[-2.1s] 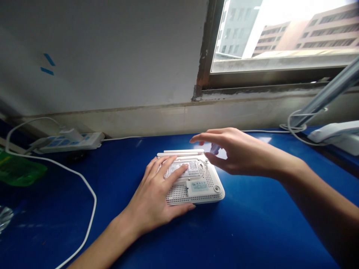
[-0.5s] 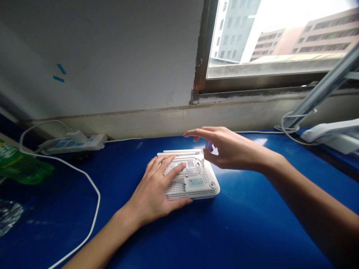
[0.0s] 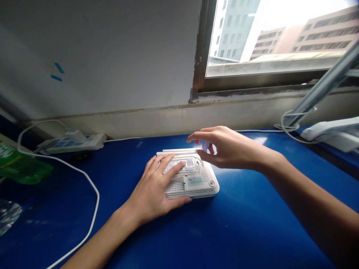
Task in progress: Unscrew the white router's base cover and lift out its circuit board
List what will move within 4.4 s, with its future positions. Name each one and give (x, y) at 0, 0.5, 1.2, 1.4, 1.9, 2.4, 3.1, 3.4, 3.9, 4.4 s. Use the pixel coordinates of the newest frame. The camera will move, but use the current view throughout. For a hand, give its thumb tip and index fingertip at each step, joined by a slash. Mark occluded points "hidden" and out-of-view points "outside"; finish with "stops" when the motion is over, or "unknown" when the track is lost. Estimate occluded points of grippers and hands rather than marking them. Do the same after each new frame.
right hand: (198, 151)/(187, 145) (196, 149)/(195, 152) (200, 152)/(188, 146) (200, 148)/(188, 146) (200, 152)/(185, 143) (195, 152)/(187, 146) (201, 150)/(184, 141) (197, 148)/(187, 145) stops

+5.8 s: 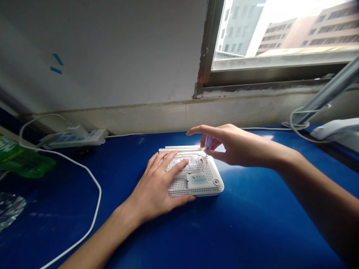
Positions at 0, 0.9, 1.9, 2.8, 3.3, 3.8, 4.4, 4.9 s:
small purple-handled screwdriver: (209, 142) (217, 132) (211, 134) (210, 140) (216, 135) (212, 141) (214, 141) (215, 140)
left hand: (191, 196)/(188, 159) (191, 188)/(187, 160) (183, 172)/(187, 171) (185, 177)/(188, 166) stops
right hand: (207, 152)/(187, 136) (211, 144)/(196, 120) (203, 147)/(193, 119) (207, 148)/(192, 134) (210, 144)/(196, 126) (202, 143)/(203, 142) (206, 145)/(189, 133) (202, 141)/(195, 139)

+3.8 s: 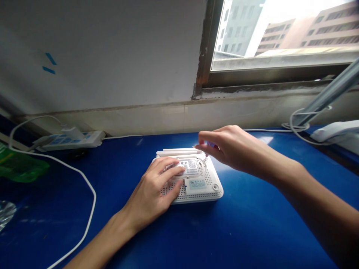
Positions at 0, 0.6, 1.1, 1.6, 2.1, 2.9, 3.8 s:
right hand: (201, 146)/(201, 145) (205, 149)/(187, 136) (200, 145)/(193, 142) (206, 148)/(185, 134) (205, 148)/(189, 138) (204, 151)/(187, 136) (207, 147)/(192, 126)

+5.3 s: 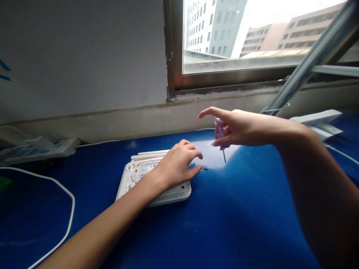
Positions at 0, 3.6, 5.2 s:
small purple-handled screwdriver: (220, 134) hidden (181, 172)
left hand: (201, 168)/(202, 162) (159, 200)/(162, 166) (160, 200)/(162, 166)

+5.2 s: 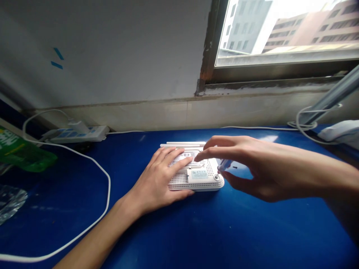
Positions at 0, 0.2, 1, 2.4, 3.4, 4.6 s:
small purple-handled screwdriver: (224, 165) (224, 164) (224, 162) (229, 165) (234, 159) (233, 166)
left hand: (190, 191)/(192, 159) (190, 191)/(192, 159) (189, 190)/(193, 158) (201, 190)/(202, 160) stops
right hand: (220, 173)/(196, 161) (214, 167)/(199, 163) (217, 167)/(202, 147) (222, 171)/(213, 149) (220, 167)/(220, 143) (218, 165)/(202, 154)

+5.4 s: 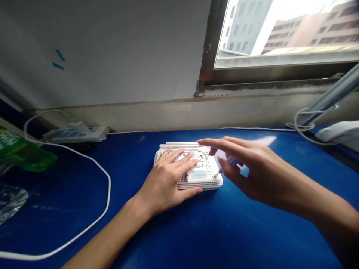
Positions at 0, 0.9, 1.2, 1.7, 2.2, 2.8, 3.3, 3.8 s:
small purple-handled screwdriver: (231, 162) (228, 165) (226, 165) (225, 162) (233, 160) (224, 165) (227, 162) (230, 161)
right hand: (218, 164)/(199, 146) (213, 168)/(202, 158) (216, 169)/(200, 153) (216, 168)/(205, 144) (227, 172)/(219, 140) (221, 175)/(210, 150) (221, 172)/(219, 144) (221, 172)/(223, 145)

